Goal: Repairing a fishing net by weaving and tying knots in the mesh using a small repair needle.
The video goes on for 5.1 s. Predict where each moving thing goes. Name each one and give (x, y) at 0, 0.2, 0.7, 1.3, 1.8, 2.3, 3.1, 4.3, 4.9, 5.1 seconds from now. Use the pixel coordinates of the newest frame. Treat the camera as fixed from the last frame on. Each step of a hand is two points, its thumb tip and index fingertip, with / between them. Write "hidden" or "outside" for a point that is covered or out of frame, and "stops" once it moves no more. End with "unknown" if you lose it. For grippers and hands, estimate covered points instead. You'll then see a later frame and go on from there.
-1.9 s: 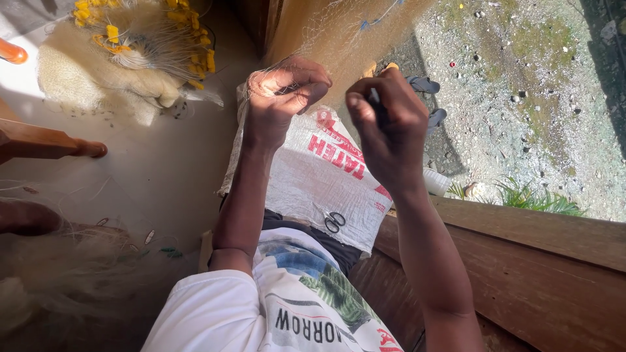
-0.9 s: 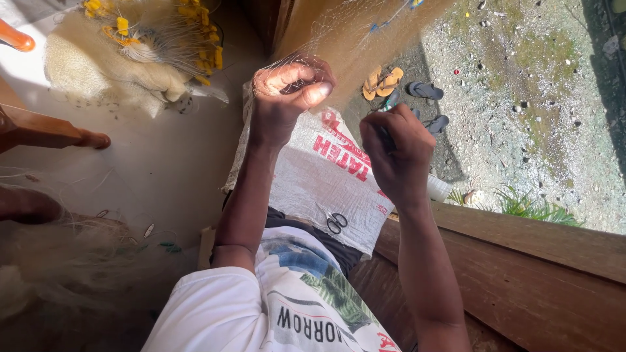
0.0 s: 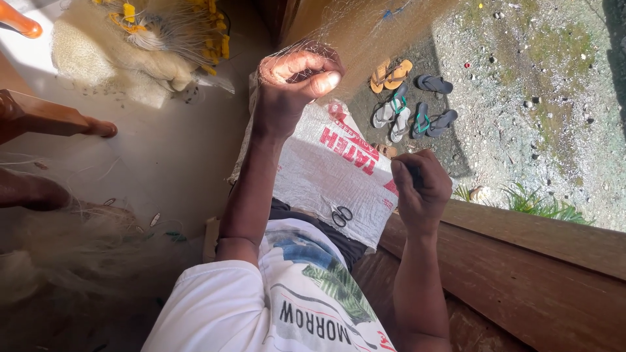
small dark netting needle: (416, 177) (419, 178) (421, 177) (362, 85) (361, 86) (350, 87) (355, 93) (387, 161) hidden hidden
fine translucent fishing net: (347, 34) (347, 36) (350, 37) (355, 38) (348, 38) (361, 42) (357, 37) (370, 32) stops
left hand: (333, 77)/(338, 76) (334, 76)/(336, 76) (335, 78)/(340, 76) (334, 80)/(331, 87) (333, 82)/(335, 86) (348, 89)/(345, 93) (333, 86)/(346, 82) (343, 82)/(341, 82) (351, 83)/(345, 84) (353, 81)/(347, 85)
right hand: (396, 160)/(396, 164) (400, 162)/(400, 167) (402, 162)/(401, 168) (359, 88)/(359, 71) (354, 87)/(357, 72) (334, 104)/(328, 101) (352, 94)/(378, 56) (369, 147)/(364, 141) (371, 163)/(362, 162) (367, 171)/(355, 170)

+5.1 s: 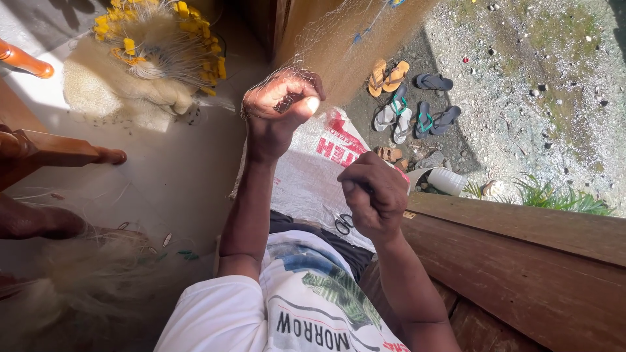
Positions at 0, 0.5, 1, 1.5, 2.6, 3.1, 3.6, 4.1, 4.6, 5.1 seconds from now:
fine translucent fishing net: (342, 45) (335, 46) (338, 50) (348, 44) (329, 50) (338, 56) (337, 61) (328, 63) (330, 57) (336, 52)
left hand: (328, 94)/(323, 98) (296, 80)/(302, 80) (296, 79)/(318, 82) (334, 81)/(338, 78) (303, 110)/(305, 112) (327, 115)/(313, 109) (339, 120)/(323, 124) (341, 124)/(325, 126) (319, 109)/(324, 86) (309, 90)/(313, 85)
right hand: (346, 180)/(336, 180) (353, 150)/(347, 153) (360, 154)/(354, 156) (341, 159)/(336, 163) (374, 161)/(367, 163) (369, 185)/(365, 186) (339, 204)/(332, 207) (329, 215)/(323, 217) (365, 171)/(360, 177) (394, 119)/(390, 121)

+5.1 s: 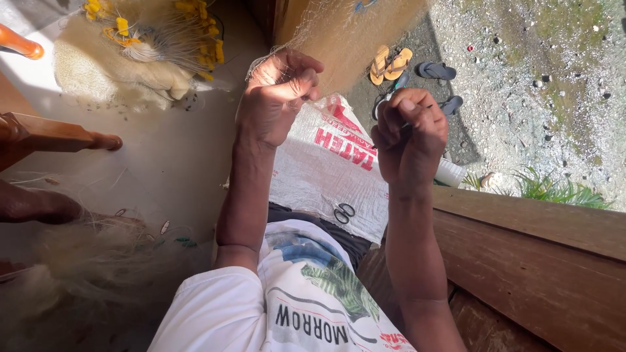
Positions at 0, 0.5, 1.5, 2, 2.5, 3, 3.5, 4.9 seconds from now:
small dark netting needle: hidden hidden hidden hidden (353, 142) (398, 34) (344, 77) (332, 79)
fine translucent fishing net: (340, 33) (331, 25) (337, 30) (338, 32) (335, 27) (322, 18) (327, 20) (323, 27)
left hand: (312, 74)/(316, 69) (295, 65)/(302, 59) (297, 73)/(306, 58) (328, 83)/(318, 78) (332, 83)/(329, 85) (312, 76)/(310, 74) (317, 79)/(314, 75) (320, 91)/(321, 90)
right hand: (401, 106)/(397, 107) (389, 93)/(388, 101) (363, 142)/(358, 142) (387, 134)/(379, 135) (319, 131)/(314, 135) (389, 43)/(382, 8) (345, 79)/(341, 76) (340, 85)/(342, 52)

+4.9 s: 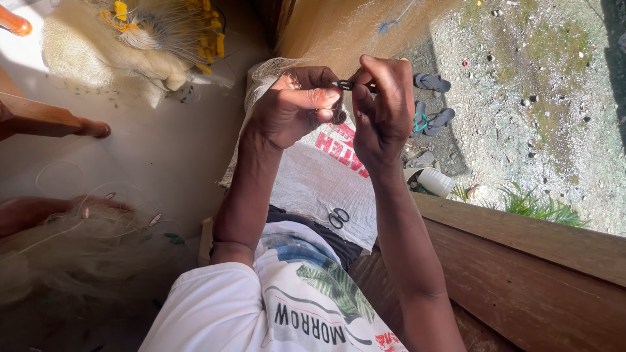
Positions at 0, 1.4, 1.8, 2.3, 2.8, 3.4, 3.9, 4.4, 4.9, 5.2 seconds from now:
small dark netting needle: (352, 86) (362, 95) (355, 81) (356, 88) (357, 95) (380, 76) (329, 157) (351, 87) (335, 76) (333, 79)
fine translucent fishing net: (344, 33) (344, 37) (342, 34) (316, 33) (336, 36) (336, 37) (334, 38) (343, 38) (332, 32) (330, 33)
left hand: (335, 96)/(335, 96) (333, 91)/(334, 92) (338, 89)/(334, 86) (335, 77)/(331, 77) (316, 77)/(310, 81) (314, 78)/(305, 84) (309, 71)/(301, 80) (315, 74)/(318, 80) (311, 73)/(317, 81) (311, 77)/(316, 82)
right hand: (360, 93)/(364, 60) (360, 91)/(357, 89) (349, 74)/(350, 69) (329, 38)/(354, 46) (355, 91)/(359, 91) (387, 83)/(391, 29) (328, 155)/(321, 152) (358, 88)/(350, 85) (340, 77)/(333, 75) (338, 80)/(331, 80)

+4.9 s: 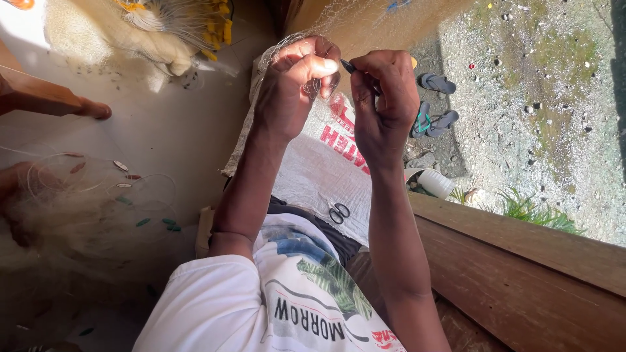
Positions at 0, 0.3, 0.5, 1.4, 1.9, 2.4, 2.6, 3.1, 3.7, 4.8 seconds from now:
small dark netting needle: (354, 69) (353, 72) (353, 72) (351, 73) (353, 77) (368, 73) (388, 97) (400, 130) (359, 154) (334, 177)
fine translucent fishing net: (354, 23) (353, 25) (352, 26) (351, 27) (353, 31) (364, 34) (367, 35) (365, 40) (356, 40) (346, 52)
left hand: (330, 65)/(335, 73) (329, 69)/(334, 75) (328, 70)/(329, 76) (330, 69)/(330, 76) (334, 74)/(338, 81) (352, 86)/(350, 92) (354, 90)/(346, 91) (352, 94)/(345, 94) (343, 91)/(337, 89) (326, 100)/(324, 98)
right hand: (360, 70)/(353, 68) (358, 73)/(350, 73) (357, 74)/(350, 72) (356, 77)/(350, 72) (358, 78)/(359, 75) (360, 76)/(366, 53) (390, 109)/(398, 101) (388, 121)/(390, 115) (341, 139)/(337, 139) (320, 161)/(317, 165)

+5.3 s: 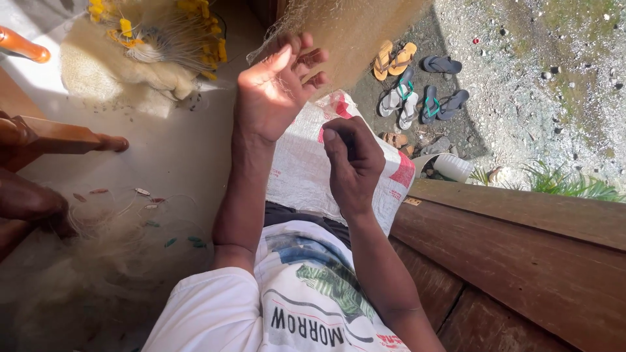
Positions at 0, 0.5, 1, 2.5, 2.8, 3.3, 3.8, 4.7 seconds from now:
small dark netting needle: hidden hidden hidden (376, 191) (389, 201) hidden hidden hidden
fine translucent fishing net: (335, 31) (330, 28) (333, 32) (338, 33) (340, 32) (358, 21) (346, 18) (351, 6)
left hand: (287, 53)/(294, 48) (311, 94)/(310, 94) (305, 88)/(295, 87) (322, 89)/(302, 85) (295, 67)/(301, 73) (349, 57)/(329, 85) (325, 49)/(371, 83) (299, 74)/(336, 78)
right hand: (328, 131)/(325, 136) (327, 148)/(323, 150) (335, 150)/(331, 148) (384, 191)/(383, 158) (400, 201)/(395, 168) (384, 163)/(377, 148) (377, 173)/(363, 162) (296, 110)/(288, 106)

